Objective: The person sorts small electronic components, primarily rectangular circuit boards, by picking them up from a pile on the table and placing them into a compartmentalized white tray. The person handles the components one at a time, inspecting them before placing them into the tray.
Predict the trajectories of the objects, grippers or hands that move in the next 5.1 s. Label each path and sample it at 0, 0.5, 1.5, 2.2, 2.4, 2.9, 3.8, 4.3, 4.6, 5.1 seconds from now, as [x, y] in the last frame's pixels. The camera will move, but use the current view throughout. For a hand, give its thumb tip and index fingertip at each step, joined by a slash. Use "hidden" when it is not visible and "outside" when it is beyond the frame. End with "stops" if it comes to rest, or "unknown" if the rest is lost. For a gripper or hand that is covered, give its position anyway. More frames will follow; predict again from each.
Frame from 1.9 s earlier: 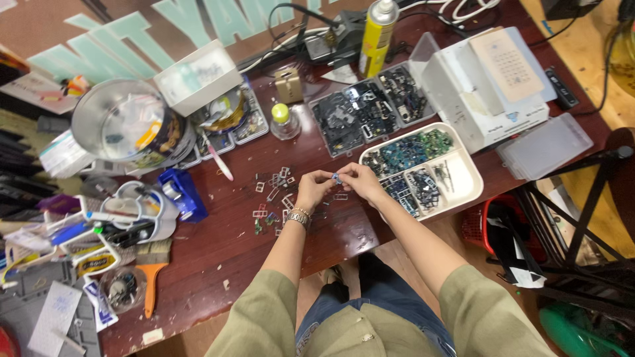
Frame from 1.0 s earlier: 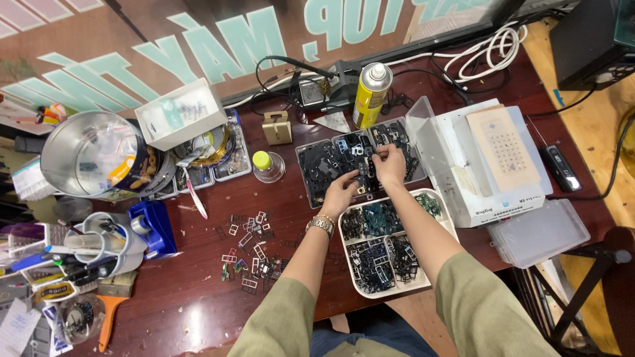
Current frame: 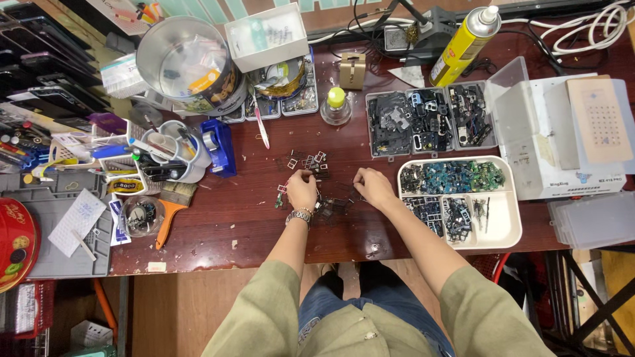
thin dark SIM tray: hidden hidden [370, 175] [429, 203] hidden hidden hidden hidden hidden hidden
pinkish silver SIM tray: hidden hidden hidden hidden hidden [325, 158] [325, 153] [351, 160] [370, 163] [404, 183]
tiny dark component: hidden hidden hidden hidden hidden hidden [341, 157] [349, 167] [361, 169] [418, 191]
left hand: [312, 175]/[310, 173] [305, 178]/[302, 174] [366, 169]/[367, 166] [414, 195]/[419, 195] [392, 185]/[393, 183] [321, 169]/[316, 166] [323, 156]/[319, 154] [346, 163]/[346, 160] [354, 166]/[354, 163] [402, 189]/[401, 177]
right hand: [357, 186]/[359, 182] [331, 179]/[334, 168] [374, 173]/[371, 174] [438, 209]/[443, 200] [415, 190]/[418, 183] [349, 173]/[351, 168] [344, 160]/[342, 157] [354, 162]/[353, 161] [376, 165]/[374, 164] [422, 193]/[421, 193]

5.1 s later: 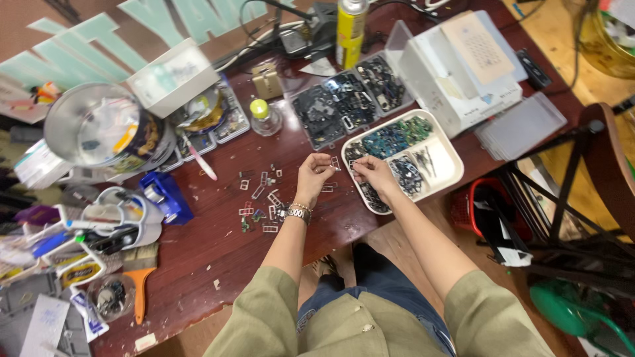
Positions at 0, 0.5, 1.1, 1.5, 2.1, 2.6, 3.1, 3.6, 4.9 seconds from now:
pinkish silver SIM tray: [334, 163] [368, 172] [380, 164] hidden hidden hidden hidden hidden hidden
long silver-edged SIM tray: [258, 191] [258, 191] [258, 191] [258, 191] [258, 191] [258, 191] [258, 191] [258, 191] [300, 158]
left hand: [334, 168]/[330, 158] [366, 176]/[366, 164] [366, 167]/[368, 163] [377, 166]/[377, 163] [395, 158]/[394, 157] [380, 149]/[384, 150] [302, 161]/[305, 162] [230, 184]/[224, 182] [291, 159]/[292, 156]
right hand: [355, 165]/[355, 165] [375, 175]/[372, 172] [397, 167]/[392, 165] [421, 168]/[420, 164] [422, 151]/[418, 149] [407, 158]/[408, 152] [314, 161]/[312, 157] [253, 181]/[254, 170] [300, 152]/[299, 148]

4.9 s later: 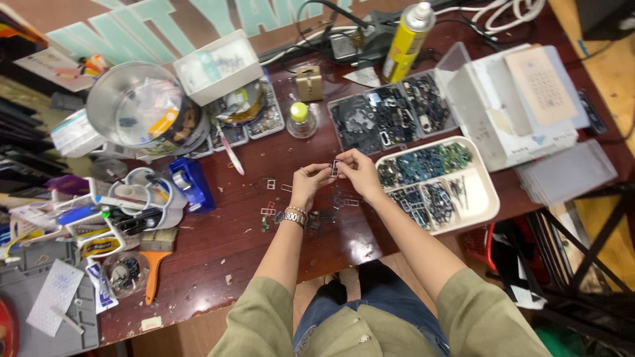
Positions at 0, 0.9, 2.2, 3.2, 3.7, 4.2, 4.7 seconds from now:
long silver-edged SIM tray: [334, 168] [405, 187] hidden hidden hidden hidden hidden
white-framed SIM tray: hidden hidden [297, 180] [312, 184] [331, 173] [363, 182] [424, 194]
left hand: [328, 169]/[329, 166] [393, 197]/[394, 194] [295, 185]/[291, 184] [308, 176]/[307, 173] [327, 177]/[323, 166] [360, 183]/[359, 174] [415, 190]/[415, 185]
right hand: [338, 164]/[338, 159] [417, 193]/[417, 182] [303, 184]/[301, 177] [316, 178]/[311, 174] [341, 170]/[336, 163] [367, 181]/[364, 178] [432, 190]/[430, 188]

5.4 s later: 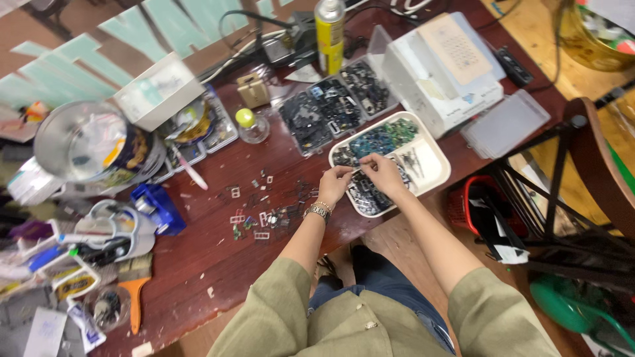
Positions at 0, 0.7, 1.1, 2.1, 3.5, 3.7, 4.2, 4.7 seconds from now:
small square metal frame: [270, 179] [259, 176] [255, 170] [278, 167] hidden hidden hidden hidden
small black phone part: hidden hidden hidden hidden hidden hidden [301, 179] [330, 163]
left hand: [350, 173]/[352, 170] [241, 186]/[238, 185] [244, 182]/[239, 175] [273, 172]/[271, 170] [322, 168]/[321, 165] [299, 178]/[297, 174] [301, 179]/[298, 175] [327, 168]/[327, 165]
right hand: [363, 167]/[363, 163] [267, 180]/[267, 174] [260, 174]/[263, 168] [281, 167]/[278, 164] [344, 173]/[343, 169] [323, 184]/[321, 180] [317, 181]/[319, 178] [334, 171]/[334, 165]

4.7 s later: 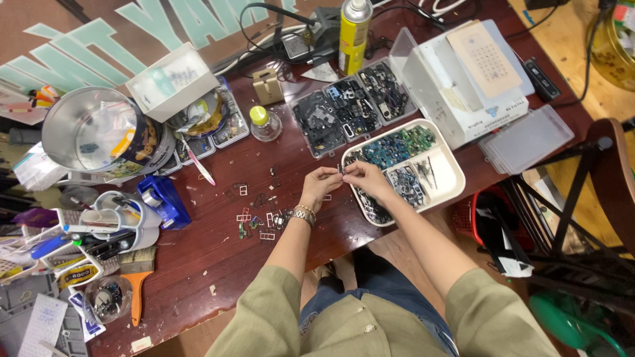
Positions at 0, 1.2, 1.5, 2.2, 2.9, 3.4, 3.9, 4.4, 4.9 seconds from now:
small black phone part: [341, 171] [373, 186] hidden hidden hidden hidden hidden hidden hidden
narrow gray SIM tray: [325, 197] [325, 197] [325, 197] [325, 197] [319, 193] [311, 194] [342, 174] [393, 169] hidden
left hand: [338, 175]/[337, 172] [353, 186]/[354, 187] [373, 185]/[374, 184] [310, 184]/[309, 182] [287, 195]/[287, 193] [295, 195]/[293, 191] [335, 180]/[336, 175] [383, 173]/[386, 168] [346, 173]/[349, 169]
right hand: [345, 179]/[345, 172] [374, 195]/[380, 187] [382, 179]/[386, 177] [332, 190]/[332, 184] [317, 197]/[321, 192] [311, 194]/[313, 195] [345, 175]/[340, 166] [398, 170]/[397, 168] [367, 171]/[367, 163]

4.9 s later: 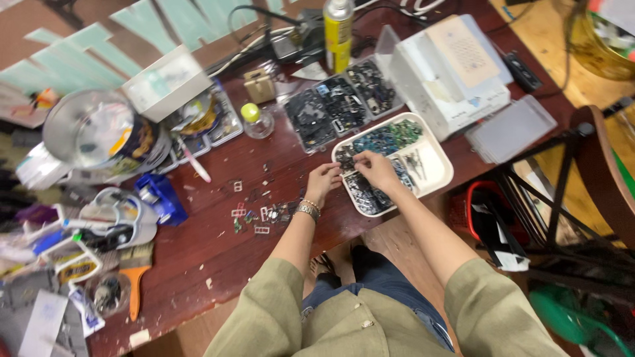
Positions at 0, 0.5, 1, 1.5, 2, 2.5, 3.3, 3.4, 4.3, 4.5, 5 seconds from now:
small silver square component: hidden [229, 203] [229, 203] [229, 203] [229, 203] hidden hidden hidden [252, 163] [251, 160] [268, 158]
tiny dark flex connector: hidden hidden hidden hidden hidden [254, 191] [277, 175] [275, 175] hidden hidden hidden
left hand: [337, 169]/[340, 164] [248, 207]/[246, 206] [255, 216]/[250, 209] [262, 207]/[256, 205] [264, 199]/[255, 199] [257, 195]/[253, 194] [274, 176]/[274, 178] [274, 177]/[274, 179] [254, 185]/[244, 183] [257, 181]/[252, 181] [281, 167]/[282, 163]
right hand: [357, 166]/[357, 158] [289, 215]/[284, 210] [283, 203]/[280, 202] [272, 199]/[268, 187] [275, 191]/[272, 183] [271, 191]/[271, 186] [280, 172]/[278, 174] [278, 172]/[277, 173] [279, 169]/[278, 168] [278, 168]/[277, 168] [290, 164]/[290, 162]

